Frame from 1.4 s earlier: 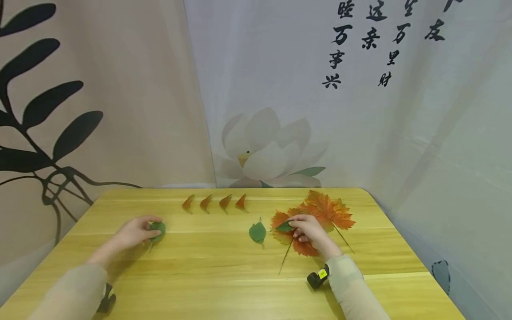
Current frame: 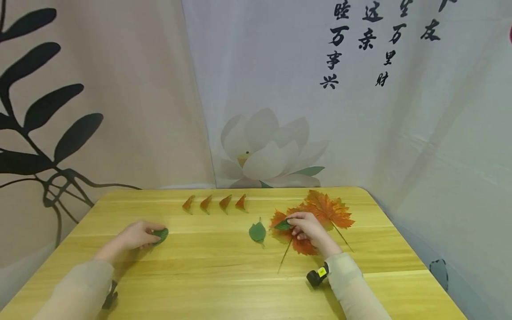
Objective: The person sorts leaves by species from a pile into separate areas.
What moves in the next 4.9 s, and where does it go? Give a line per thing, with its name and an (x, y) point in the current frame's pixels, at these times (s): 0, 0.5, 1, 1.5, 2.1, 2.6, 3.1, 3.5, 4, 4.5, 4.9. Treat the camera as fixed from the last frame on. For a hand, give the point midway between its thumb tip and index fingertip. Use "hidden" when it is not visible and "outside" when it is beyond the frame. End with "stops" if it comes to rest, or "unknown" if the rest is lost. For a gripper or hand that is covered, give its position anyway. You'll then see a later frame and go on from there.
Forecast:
narrow folded green leaf: (283, 225) (261, 221) (221, 225) (196, 229) (188, 230) (190, 229) (179, 228) stops
left hand: (159, 234) (159, 234) (159, 228) (159, 228) (159, 228) (160, 227) (160, 227) (161, 226) (163, 205) (219, 210) (243, 228)
right hand: (281, 219) (259, 215) (219, 219) (193, 225) (183, 227) (184, 229) (173, 228) (171, 224) (209, 213) (246, 229) (249, 226)

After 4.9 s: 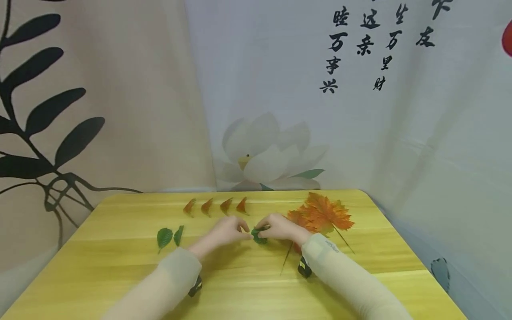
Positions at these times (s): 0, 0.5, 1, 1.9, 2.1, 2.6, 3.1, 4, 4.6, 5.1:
round green leaf: (259, 235) (270, 215) (280, 228) (280, 238) stops
round green leaf: hidden (266, 234) (263, 236) (258, 232) (257, 232) (250, 227) (241, 221) (208, 217) (201, 218) (197, 227)
left hand: (246, 234) (263, 243) (258, 246) (251, 231) (249, 232) (247, 221) (237, 219) (206, 213) (197, 215) (195, 223)
right hand: (252, 232) (267, 218) (273, 221) (270, 234) (270, 235) stops

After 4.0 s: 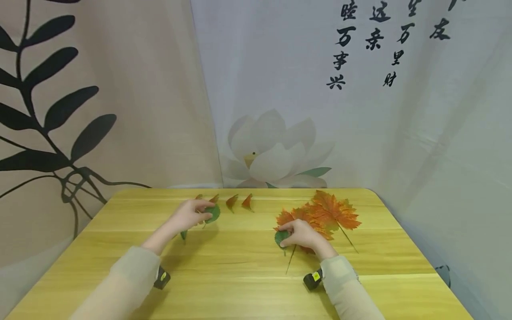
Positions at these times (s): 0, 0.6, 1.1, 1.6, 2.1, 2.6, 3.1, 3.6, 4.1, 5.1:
round green leaf: (282, 238) (282, 238) (282, 239) (282, 238) (282, 238) (281, 238) (282, 237) (277, 231) (255, 224) (229, 223)
round green leaf: (212, 213) (205, 214) (201, 222) (204, 227) stops
left hand: (210, 210) (202, 211) (200, 219) (202, 225) (201, 228) stops
right hand: (273, 236) (273, 236) (273, 236) (273, 236) (274, 235) (274, 234) (274, 232) (270, 225) (248, 218) (223, 218)

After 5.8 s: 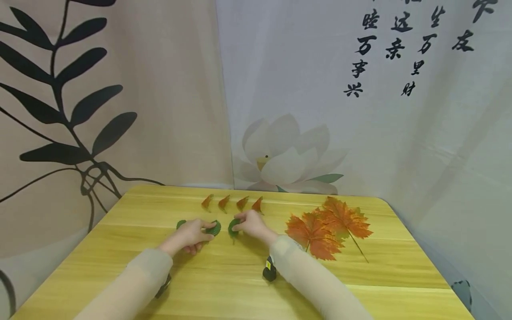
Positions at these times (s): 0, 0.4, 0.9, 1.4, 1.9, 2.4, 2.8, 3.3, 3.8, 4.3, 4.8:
left hand: (210, 231) (211, 231) (212, 230) (234, 213) (284, 226) (298, 245) (299, 249) (298, 252) (288, 247) stops
right hand: (228, 222) (226, 226) (225, 226) (244, 212) (313, 204) (346, 224) (349, 225) (348, 228) (349, 235) stops

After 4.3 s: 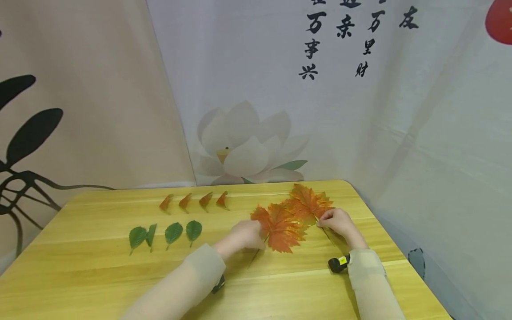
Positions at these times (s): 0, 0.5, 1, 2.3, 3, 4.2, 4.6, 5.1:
large orange maple leaf: (278, 227) (278, 229) (274, 226) (270, 225) (239, 231) (245, 242) (247, 241) (250, 242)
left hand: (255, 245) (253, 245) (254, 244) (254, 237) (228, 248) (237, 273) (238, 240) (243, 237)

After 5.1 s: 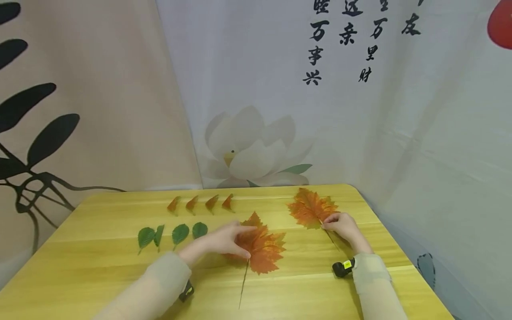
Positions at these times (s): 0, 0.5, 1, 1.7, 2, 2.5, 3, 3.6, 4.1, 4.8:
large orange maple leaf: (312, 209) (312, 208) (312, 208) (312, 208) (312, 207) (312, 208) (312, 208) (312, 208) (304, 214) (300, 214)

